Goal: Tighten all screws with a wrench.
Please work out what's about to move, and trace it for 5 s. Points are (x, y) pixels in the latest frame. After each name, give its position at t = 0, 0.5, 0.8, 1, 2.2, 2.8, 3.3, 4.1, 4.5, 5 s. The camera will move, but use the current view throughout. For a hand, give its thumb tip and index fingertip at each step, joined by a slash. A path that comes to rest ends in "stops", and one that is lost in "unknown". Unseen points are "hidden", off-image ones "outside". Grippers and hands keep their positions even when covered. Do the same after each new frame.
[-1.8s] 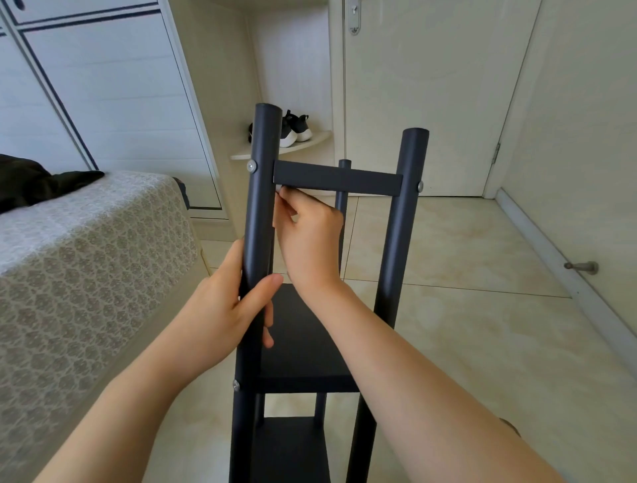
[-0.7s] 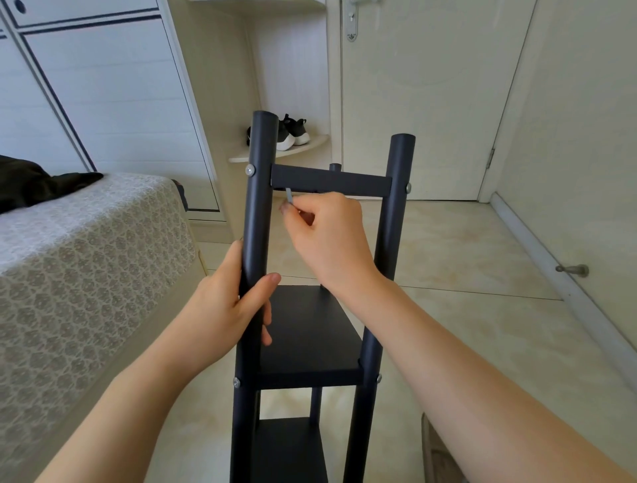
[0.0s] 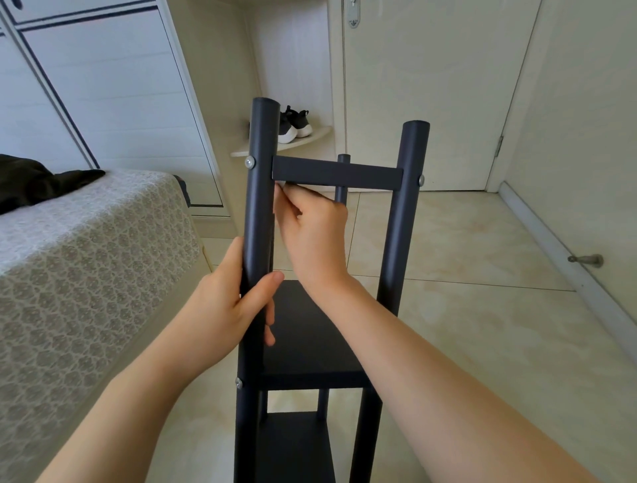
black three-tier shelf rack: (307, 337) (310, 334) (313, 336) (312, 336) (308, 335) (313, 329) (324, 332) (362, 333) (363, 337) (349, 336)
small silver wrench: (282, 185) (287, 192) (293, 192) (291, 193) (287, 186) (335, 228) (413, 216) (432, 200) (439, 205) (407, 206)
left hand: (281, 271)/(276, 257) (281, 269)/(277, 254) (281, 269)/(278, 258) (280, 270)/(276, 263) (283, 268)/(279, 259) (283, 259)/(268, 259) (299, 266)/(277, 253) (310, 252)/(295, 259) (311, 249)/(296, 250) (283, 244)/(270, 200)
right hand: (282, 186)/(277, 205) (283, 200)/(296, 230) (290, 202)/(309, 232) (287, 198)/(304, 230) (287, 188)/(281, 213) (330, 240)/(331, 269) (397, 227)/(383, 236) (422, 214)/(405, 216) (422, 220)/(413, 221) (390, 222)/(373, 218)

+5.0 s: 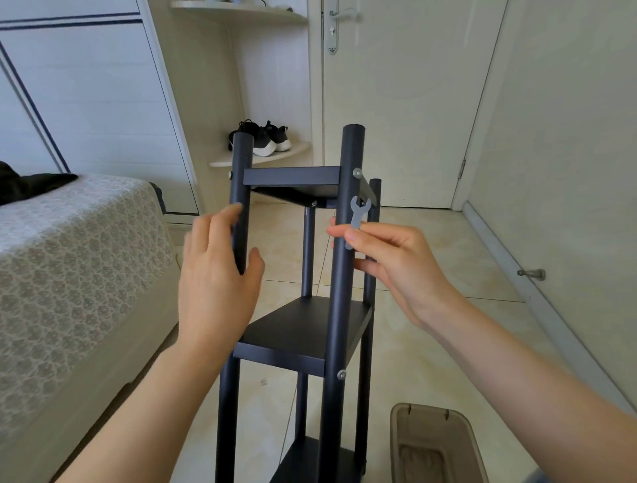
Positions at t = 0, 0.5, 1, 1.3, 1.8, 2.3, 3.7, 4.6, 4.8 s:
black three-tier shelf rack: (307, 331) (300, 329) (311, 327) (321, 326) (314, 329) (311, 328) (296, 335) stops
small silver wrench: (356, 219) (336, 217) (343, 212) (338, 210) (319, 220) (307, 216) (280, 206) (281, 207) (286, 209)
left hand: (251, 250)/(241, 210) (335, 295)/(329, 261) (337, 301)/(334, 262) (333, 302)/(330, 268) (303, 279)/(289, 275) (290, 282)/(276, 280) (274, 286)/(263, 284) (270, 281)/(260, 279) (272, 281)/(259, 281)
right hand: (343, 233)/(328, 228) (326, 229)/(308, 225) (332, 224)/(317, 221) (329, 221)/(311, 222) (309, 237)/(297, 246) (300, 232)/(290, 248) (274, 208)/(273, 233) (275, 211)/(280, 243) (277, 216)/(286, 248)

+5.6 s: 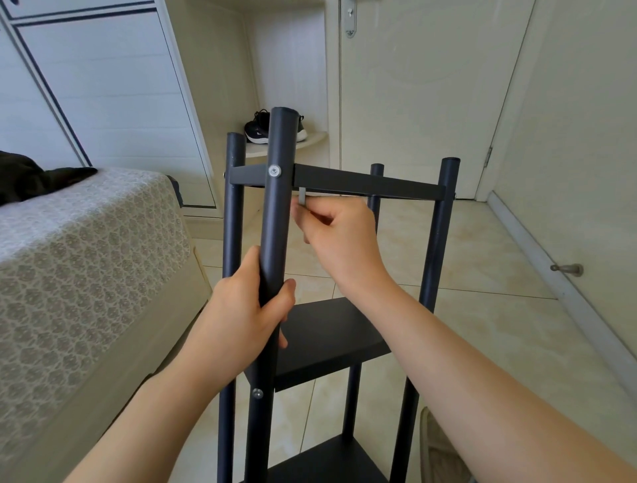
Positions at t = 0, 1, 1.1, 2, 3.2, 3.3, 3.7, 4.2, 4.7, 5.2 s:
black three-tier shelf rack: (317, 339) (320, 335) (320, 335) (323, 339) (336, 336) (342, 336) (351, 333) (344, 329) (332, 327) (333, 329)
small silver wrench: (302, 199) (305, 195) (310, 197) (306, 198) (328, 203) (340, 207) (368, 198) (349, 197) (347, 196) (349, 207)
left hand: (293, 280)/(277, 280) (296, 276)/(284, 277) (297, 276)/(286, 276) (300, 278)/(289, 278) (315, 274)/(301, 275) (322, 273)/(307, 273) (337, 265)/(323, 262) (354, 279)/(331, 249) (333, 357)/(309, 350) (337, 388)/(327, 369)
right hand: (293, 200)/(297, 234) (299, 198)/(304, 232) (300, 203)/(315, 235) (300, 202)/(306, 238) (322, 211)/(324, 241) (329, 217)/(328, 243) (355, 214)/(338, 226) (338, 219)/(319, 230) (333, 218)/(317, 219) (333, 230)/(319, 231)

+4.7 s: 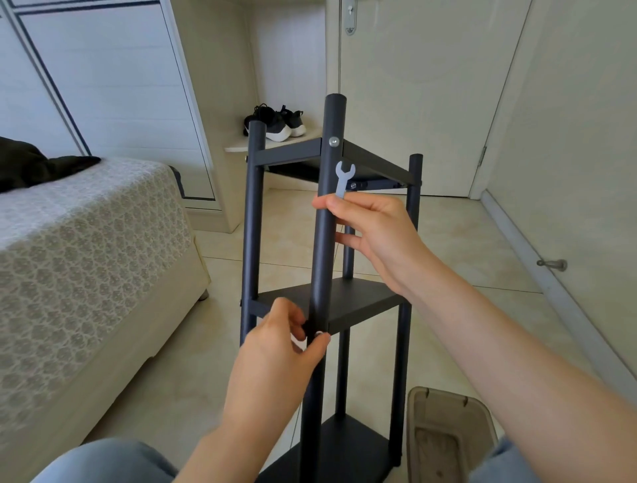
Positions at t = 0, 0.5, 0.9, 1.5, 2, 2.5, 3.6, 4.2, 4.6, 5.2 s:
black three-tier shelf rack: (326, 302) (327, 305) (319, 303) (329, 296) (329, 291) (326, 292) (322, 292) stops
small silver wrench: (342, 183) (343, 193) (348, 217) (359, 316) (358, 336) (319, 323) (297, 313) stops
left hand: (327, 330)/(305, 323) (329, 359)/(321, 342) (321, 357)/(316, 346) (333, 346)/(323, 333) (313, 351)/(299, 318) (311, 355)/(298, 316) (295, 354)/(284, 322) (290, 354)/(282, 321) (291, 357)/(287, 322) (284, 351)/(281, 321)
right hand: (329, 203)/(314, 204) (329, 214)/(317, 215) (336, 236)/(326, 238) (349, 329)/(341, 333) (349, 350)/(352, 365) (312, 334)/(303, 347) (294, 317)/(289, 324) (289, 312)/(287, 312) (285, 307)/(285, 305) (284, 319)/(282, 334)

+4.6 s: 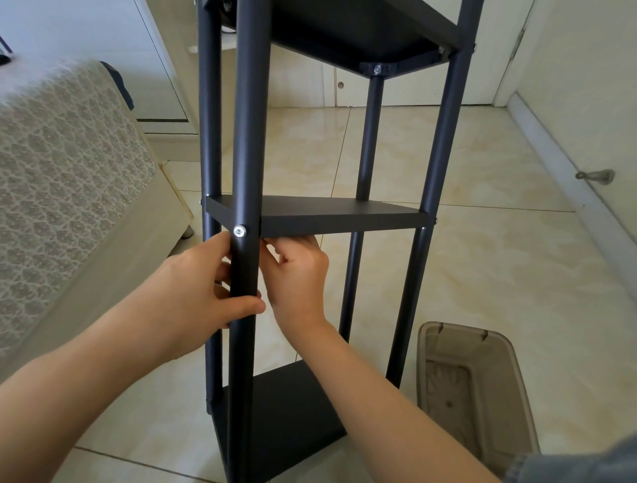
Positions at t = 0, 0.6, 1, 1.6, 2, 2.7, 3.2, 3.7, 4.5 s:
left hand: (267, 303)/(258, 258) (259, 297)/(251, 257) (255, 297)/(247, 256) (254, 295)/(248, 254) (248, 297)/(242, 256) (255, 294)/(246, 255) (254, 293)/(246, 252) (255, 294)/(250, 254) (246, 292)/(242, 252)
right hand: (259, 237)/(259, 235) (259, 254)/(256, 274) (258, 247)/(263, 273) (257, 237)/(251, 250) (247, 234)/(243, 245) (252, 254)/(253, 281) (257, 251)/(250, 267) (251, 243)/(243, 263) (248, 234)/(242, 243)

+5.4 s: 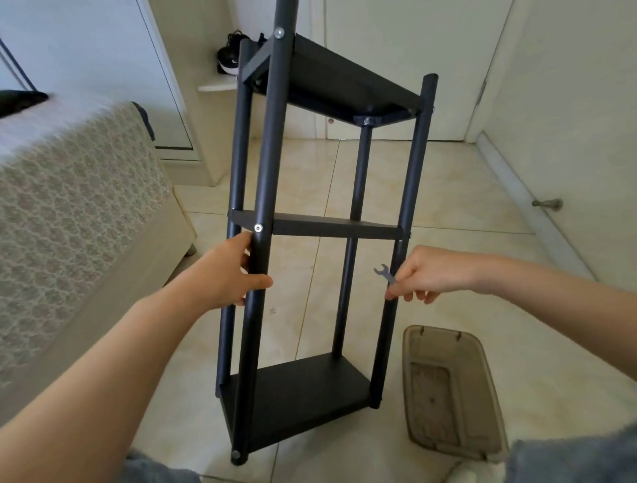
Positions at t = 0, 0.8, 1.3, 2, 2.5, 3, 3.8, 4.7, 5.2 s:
black three-tier shelf rack: (317, 226) (316, 233) (283, 234) (276, 246) (281, 251) (280, 255) (303, 243) (319, 239) (331, 242)
small silver wrench: (386, 275) (405, 199) (363, 192) (339, 180) (304, 184) (284, 175) (278, 187) (352, 236) (329, 291)
left hand: (268, 280)/(261, 243) (247, 287)/(238, 252) (198, 273)/(188, 246) (205, 295)/(184, 258) (188, 262)/(179, 240) (329, 291)/(308, 245) (317, 287)/(311, 239) (310, 285)/(303, 213) (316, 287)/(313, 212)
right hand: (383, 290)/(392, 300) (389, 213)/(385, 215) (351, 205)/(341, 211) (327, 201)/(338, 225) (292, 201)/(275, 206) (269, 193)/(253, 197) (268, 201)/(250, 200) (341, 252)/(334, 264) (325, 306)/(323, 323)

